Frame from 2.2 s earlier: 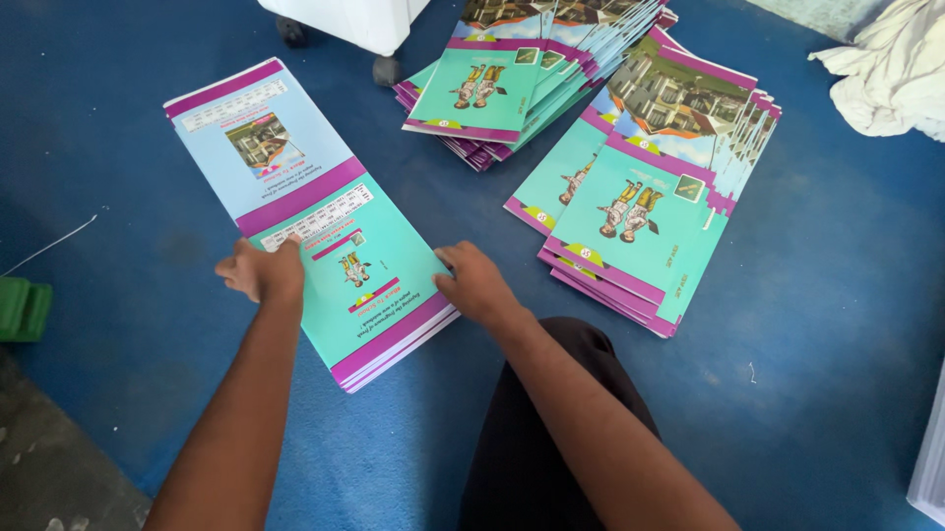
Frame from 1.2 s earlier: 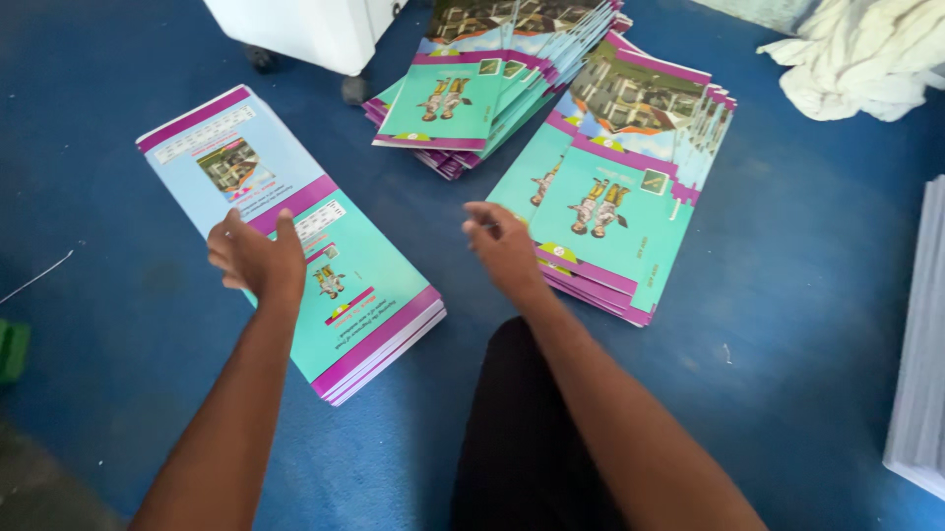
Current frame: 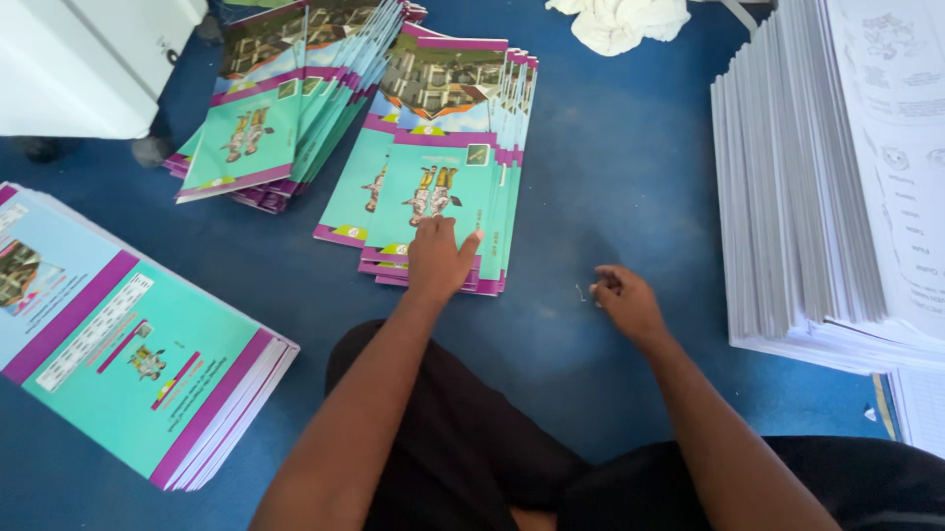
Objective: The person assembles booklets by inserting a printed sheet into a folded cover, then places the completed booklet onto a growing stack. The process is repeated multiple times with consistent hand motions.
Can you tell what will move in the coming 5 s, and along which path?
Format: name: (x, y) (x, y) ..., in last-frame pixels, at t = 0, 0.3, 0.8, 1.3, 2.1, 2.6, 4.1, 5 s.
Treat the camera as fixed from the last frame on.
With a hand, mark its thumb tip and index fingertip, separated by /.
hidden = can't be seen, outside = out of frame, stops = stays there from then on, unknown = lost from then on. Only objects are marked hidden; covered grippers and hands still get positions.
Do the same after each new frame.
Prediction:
folded teal and purple cover: (443, 145) (443, 145) (450, 144) (527, 109) (595, 185) (607, 181) (600, 203) (558, 198)
left hand: (478, 236)/(450, 222) (490, 260)/(447, 226) (484, 258)/(472, 250) (499, 219)/(494, 199) (510, 267)/(527, 283) (536, 290)/(526, 315) (511, 248)/(537, 263) (456, 226)/(465, 206)
right hand: (595, 289)/(597, 272) (588, 293)/(592, 277) (586, 293)/(592, 276) (586, 290)/(591, 276) (625, 266)/(617, 268) (641, 263)/(651, 252) (540, 270)/(578, 231) (523, 301)/(554, 264)

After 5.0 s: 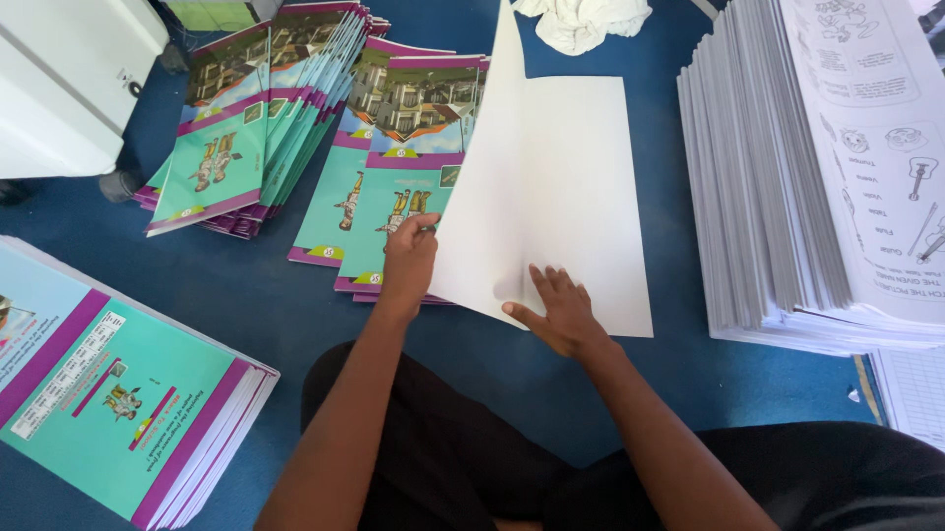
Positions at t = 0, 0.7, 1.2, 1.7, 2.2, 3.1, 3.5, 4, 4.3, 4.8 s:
printed white worksheet pages: (874, 136) (874, 136) (874, 136) (874, 136) (871, 138) (847, 150) (822, 153) (824, 155) (827, 163) (826, 179)
left hand: (433, 238)/(440, 217) (430, 248)/(413, 224) (437, 242)/(423, 210) stops
right hand: (506, 308)/(535, 267) (528, 283)/(563, 262) (573, 247)/(587, 220) (748, 170)/(785, 132) (832, 197)/(837, 193) (827, 206)/(925, 233) (815, 210)/(866, 236) (826, 210)/(878, 234) (868, 227)/(888, 247) (855, 272)/(889, 300)

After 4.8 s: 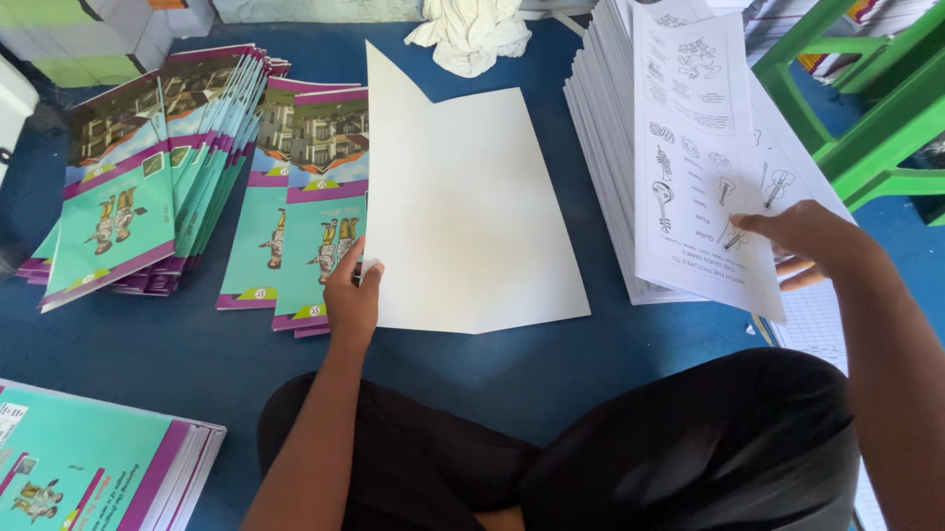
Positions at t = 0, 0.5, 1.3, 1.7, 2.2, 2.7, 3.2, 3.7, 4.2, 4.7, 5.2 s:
folded teal and purple cover: (455, 209) (454, 209) (458, 214) (452, 214) (453, 219) (458, 201) (459, 198) (468, 185) (500, 186) (503, 195) (502, 202)
printed white worksheet pages: (698, 153) (707, 148) (646, 118) (545, 155) (508, 194) (504, 197) (506, 198) (514, 203) hidden hidden hidden
left hand: (379, 267)/(363, 239) (379, 266)/(361, 238) (407, 247)/(396, 214) (425, 240)/(418, 203) (441, 248)/(434, 209) (452, 247)/(449, 212) (455, 245)/(452, 208) (479, 243)/(468, 211) (473, 293)/(471, 284) (470, 322)/(475, 299) (468, 317)/(473, 295)
right hand: (737, 227)/(767, 246) (748, 209)/(757, 225) (694, 163)/(687, 154) (587, 190)/(583, 186) (549, 228)/(546, 219) (539, 232)/(535, 225) (542, 235)/(539, 228) (543, 238)/(540, 230) (545, 245)/(541, 232) (543, 251)/(538, 243) (553, 257)/(550, 254)

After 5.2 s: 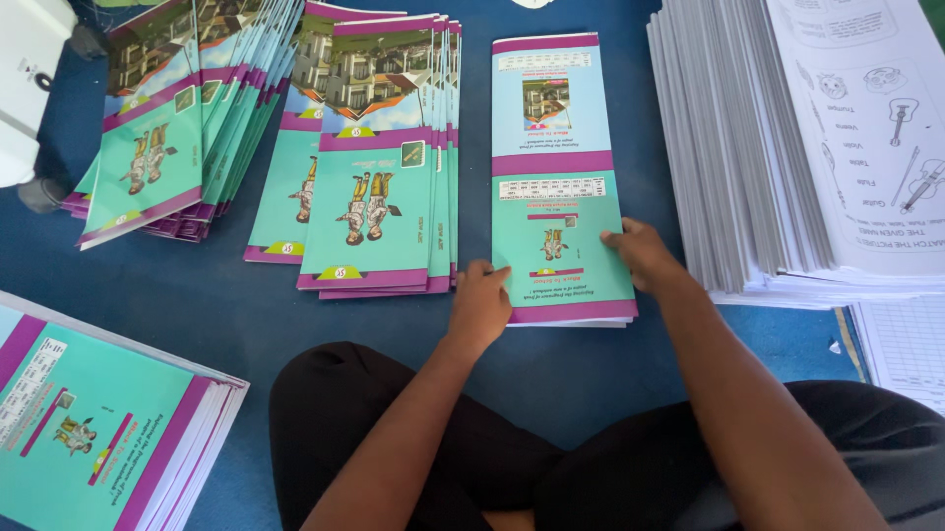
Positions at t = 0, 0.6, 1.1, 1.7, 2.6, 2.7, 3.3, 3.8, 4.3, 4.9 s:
folded teal and purple cover: (552, 165) (548, 166) (558, 171) (545, 109) (595, 122) (588, 130) (583, 123) (444, 45) (164, 69) outside
left hand: (501, 289)/(509, 266) (501, 266)/(507, 258) (507, 278)/(513, 271) (469, 143)/(463, 132) (514, 129)/(513, 103) (512, 141)/(508, 119) (512, 139)/(511, 121) (394, 84)/(388, 61) (152, 89)/(142, 79) outside
right hand: (602, 232)/(599, 227) (604, 235)/(605, 231) (598, 224)/(597, 213) (599, 192)/(592, 166) (624, 155)/(646, 106) (620, 159)/(642, 111) (613, 159)/(632, 119) (559, 187)/(557, 162) (409, 175)/(402, 143) (215, 270)/(186, 235)

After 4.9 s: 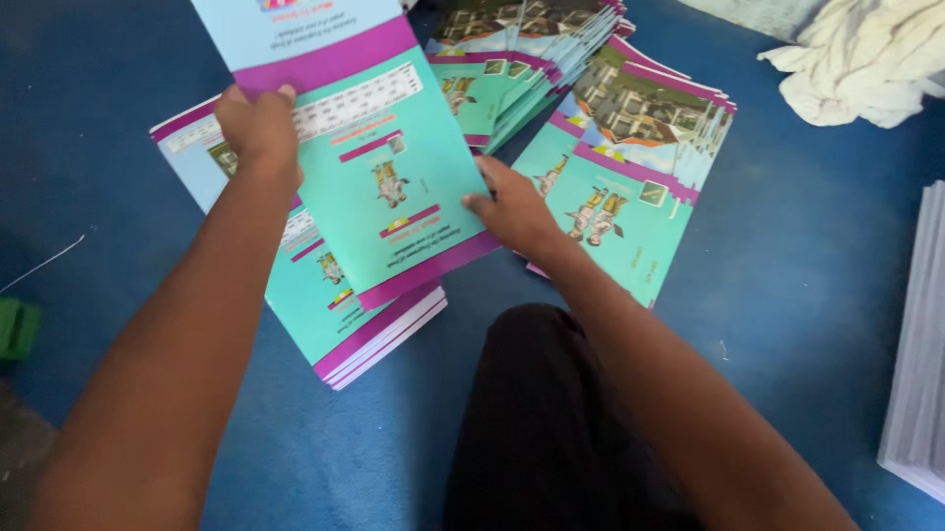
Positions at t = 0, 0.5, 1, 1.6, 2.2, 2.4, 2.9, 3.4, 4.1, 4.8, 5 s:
folded teal and purple cover: (331, 74) (278, 157) (280, 204) (283, 205) stops
left hand: (286, 91)/(278, 78) (248, 182)/(243, 175) (257, 227)/(244, 229) (265, 229)/(232, 237) (263, 242)/(238, 252) (263, 242)/(224, 247) (315, 210)/(305, 190) (502, 202)/(501, 173) (611, 297)/(587, 243) (599, 285)/(594, 263) (607, 266)/(607, 246)
right hand: (465, 199)/(462, 162) (413, 249)/(413, 220) (409, 267)/(408, 244) (411, 267)/(408, 244) (408, 273)/(414, 241) (407, 274)/(409, 245) (478, 212)/(478, 196) (629, 248)/(628, 230) (718, 360)/(722, 340) (700, 360)/(716, 344) (698, 361)/(715, 345)

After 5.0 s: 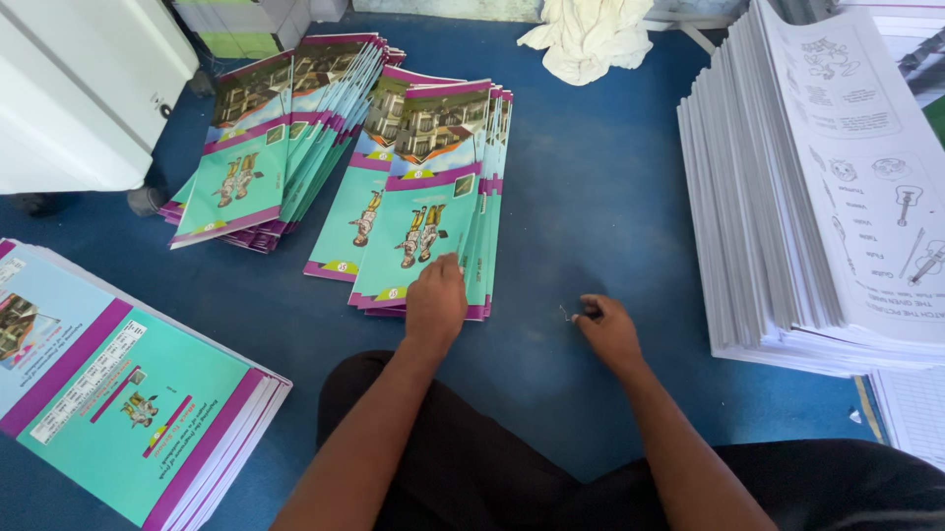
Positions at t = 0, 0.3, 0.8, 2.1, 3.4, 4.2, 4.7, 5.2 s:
folded teal and purple cover: (433, 180) (472, 155) (582, 158) (583, 209) (579, 192) (566, 217) (533, 222) (534, 219)
left hand: (457, 272)/(450, 255) (457, 254)/(450, 234) (506, 228)/(517, 218) (546, 342)/(529, 298) (544, 316)/(538, 307) (533, 256)/(532, 270) (456, 253)/(464, 253) (424, 288)/(421, 275)
right hand: (575, 317)/(584, 297) (575, 317)/(583, 297) (590, 293)/(582, 299) (612, 297)/(633, 282) (632, 255)/(617, 260) (529, 296)/(552, 253) (538, 320)/(557, 291) (565, 315)/(587, 290)

